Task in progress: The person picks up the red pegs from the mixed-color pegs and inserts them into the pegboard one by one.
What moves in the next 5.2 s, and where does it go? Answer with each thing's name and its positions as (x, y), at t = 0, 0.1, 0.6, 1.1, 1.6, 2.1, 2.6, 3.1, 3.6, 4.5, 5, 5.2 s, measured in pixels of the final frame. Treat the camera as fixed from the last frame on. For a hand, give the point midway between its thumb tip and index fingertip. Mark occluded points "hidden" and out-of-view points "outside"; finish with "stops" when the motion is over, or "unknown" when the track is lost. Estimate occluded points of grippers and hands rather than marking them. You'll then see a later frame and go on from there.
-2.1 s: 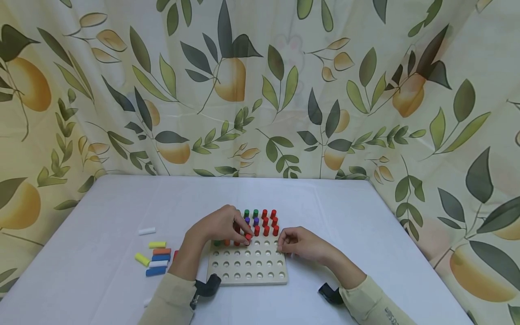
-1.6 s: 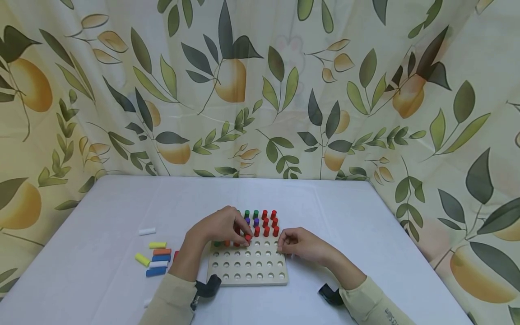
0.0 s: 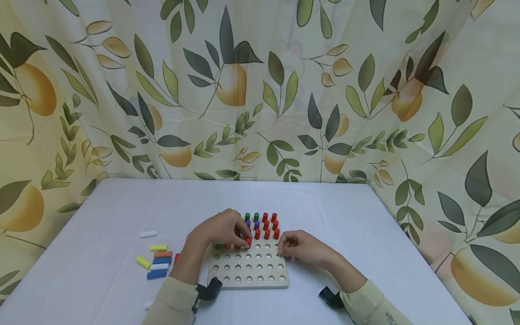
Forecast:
left hand: (260, 244) (259, 245) (259, 245) (256, 243) (250, 238) (225, 238) (211, 241) (200, 249) (193, 257) (191, 259) (197, 257) (199, 258)

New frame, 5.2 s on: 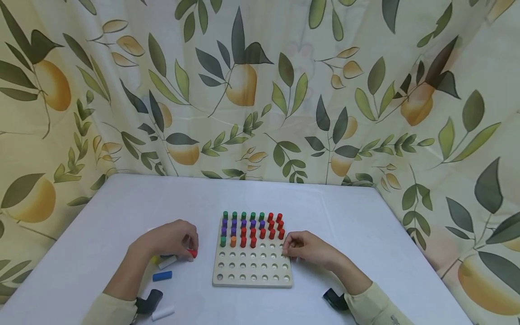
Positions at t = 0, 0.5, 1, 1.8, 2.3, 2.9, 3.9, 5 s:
red peg: (193, 252) (194, 244) (203, 232) (226, 222) (234, 224) (251, 225) (265, 236) (263, 240)
left hand: (205, 255) (206, 249) (213, 237) (237, 225) (245, 226) (261, 228) (275, 237) (274, 241)

